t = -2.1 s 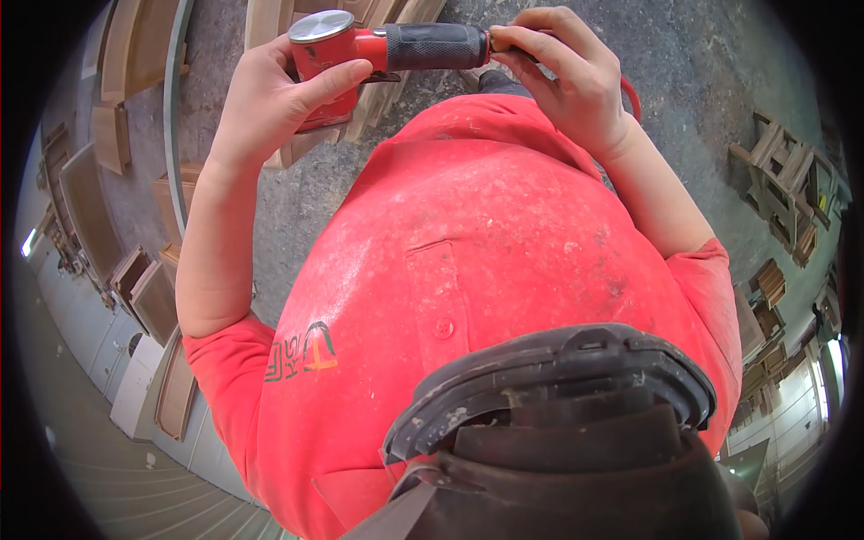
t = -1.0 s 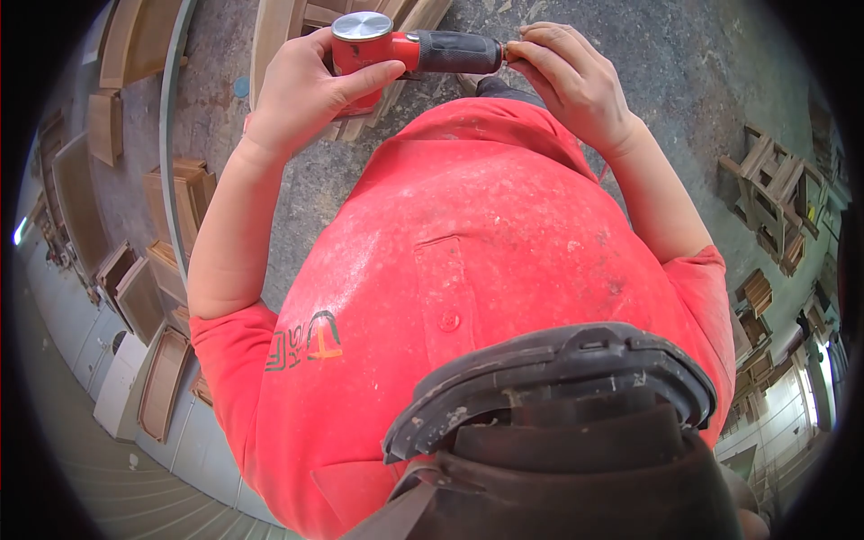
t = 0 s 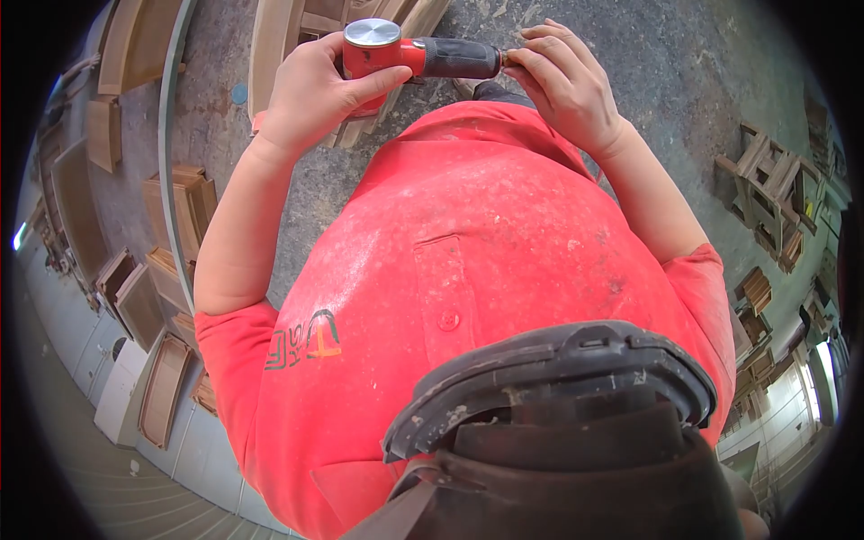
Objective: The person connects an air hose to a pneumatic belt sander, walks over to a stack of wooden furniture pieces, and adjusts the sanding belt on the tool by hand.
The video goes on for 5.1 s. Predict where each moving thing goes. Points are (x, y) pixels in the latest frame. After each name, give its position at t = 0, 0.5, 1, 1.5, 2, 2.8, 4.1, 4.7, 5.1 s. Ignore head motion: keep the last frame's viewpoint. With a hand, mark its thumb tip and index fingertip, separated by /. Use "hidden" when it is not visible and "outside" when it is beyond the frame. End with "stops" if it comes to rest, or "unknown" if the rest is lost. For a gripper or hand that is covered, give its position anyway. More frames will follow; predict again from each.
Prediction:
red pneumatic belt sander: (404, 57) (404, 55) (407, 55) (437, 62) (479, 42) (446, 8) (481, 12) (470, 10) (466, 18)
red air hose: hidden hidden hidden (572, 124) (588, 112) (603, 112) (589, 121) (584, 107) (584, 107)
left hand: (406, 79)/(379, 50) (406, 77)/(377, 52) (409, 78)/(379, 52) (437, 79)/(428, 34) (324, 107)/(312, 93) (392, 89)/(386, 74) (512, 23)/(522, 44) (503, 30)/(510, 51) (508, 34)/(503, 51)
right hand: (511, 69)/(518, 54) (507, 67)/(509, 50) (511, 72)/(512, 49) (450, 105)/(431, 82) (503, 64)/(501, 57) (461, 34)/(454, 23) outside outside (419, 7)/outside

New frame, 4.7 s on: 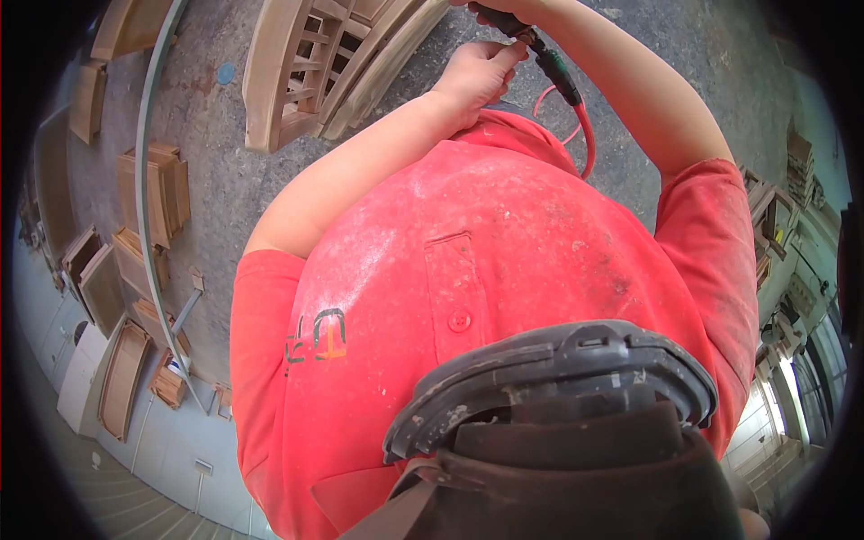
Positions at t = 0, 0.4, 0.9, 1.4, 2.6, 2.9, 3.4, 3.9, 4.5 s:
red pneumatic belt sander: (494, 18) (489, 25) outside outside (458, 7) (458, 10) (449, 12) stops
red air hose: (586, 126) (587, 126) (575, 123) (579, 128) (578, 136) stops
left hand: (525, 43)/(526, 64) (530, 48)/(520, 62) (515, 46)/(507, 56) (513, 43)/(522, 67) (528, 52)/(522, 69) (528, 67)/(514, 70) (525, 73)/(516, 77) (517, 57)/(512, 73) (525, 66)/(514, 71)
right hand: outside (445, 6)/outside (441, 12)/(449, 7) (446, 21)/(454, 14) (449, 18)/(459, 16) (449, 21)/(460, 19) (440, 26)/(455, 26) (437, 22)/(442, 13) (443, 20)/(451, 12)

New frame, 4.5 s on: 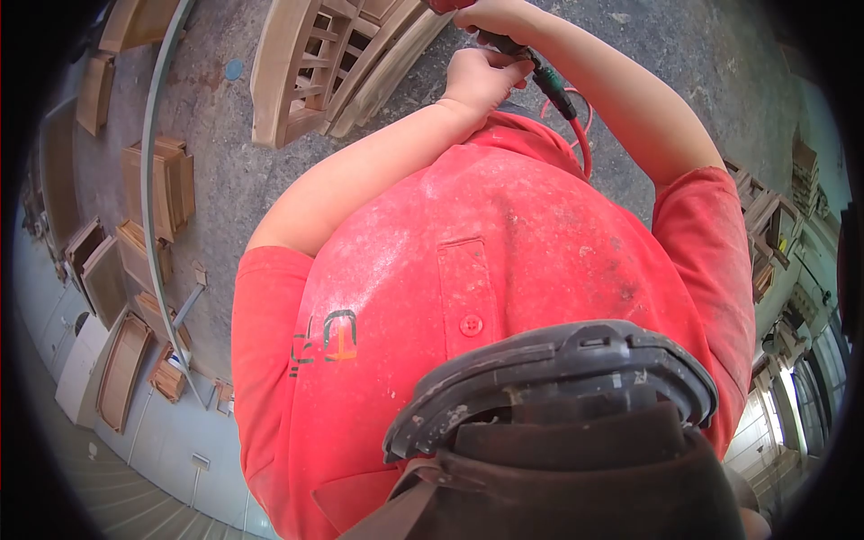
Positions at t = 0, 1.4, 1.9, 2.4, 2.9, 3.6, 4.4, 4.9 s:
red pneumatic belt sander: (459, 8) (457, 12) (451, 17) (450, 15) (451, 10) (450, 38) (448, 26) (470, 12)
red air hose: (582, 136) (579, 140) (581, 141) (581, 140) (585, 143) (593, 154) (568, 151) (580, 158)
left hand: (533, 67)/(523, 72) (531, 71)/(522, 78) (530, 73)/(522, 81) (530, 73)/(524, 79) (509, 74)/(510, 73) unknown
right hand: (453, 20)/(460, 12) (446, 24)/(451, 6) (444, 27)/(452, 11) (444, 27)/(451, 13) (458, 35)/(459, 25) (461, 67)/(465, 59) (455, 64)/(452, 50) (481, 44)/(470, 44)

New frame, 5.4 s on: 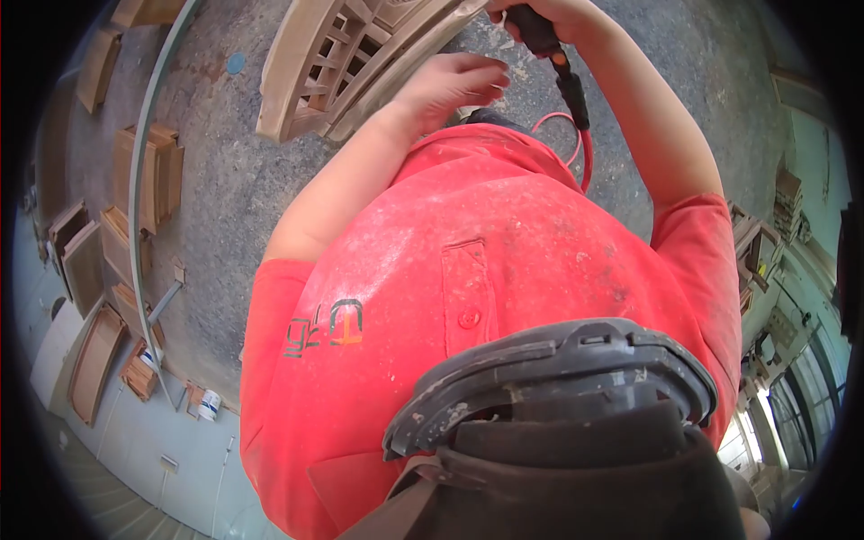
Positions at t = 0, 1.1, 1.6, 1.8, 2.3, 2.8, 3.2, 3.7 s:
red pneumatic belt sander: (532, 24) outside (424, 35) (417, 37) (411, 43) (427, 52) (446, 44) (384, 159)
left hand: (496, 62)/(501, 64) (509, 53)/(503, 66) (363, 34)/(394, 29) (355, 34)/(387, 26) (364, 36)/(380, 31) (394, 49)/(403, 43) (304, 52)/(294, 31) (400, 198)/(376, 166)
right hand: (489, 3)/outside (444, 15)/(449, 14) (466, 73)/(468, 65) (462, 77)/(463, 68) (463, 83)/(468, 71) (479, 84)/(489, 78) (482, 82)/(489, 73) (419, 191)/(398, 171)

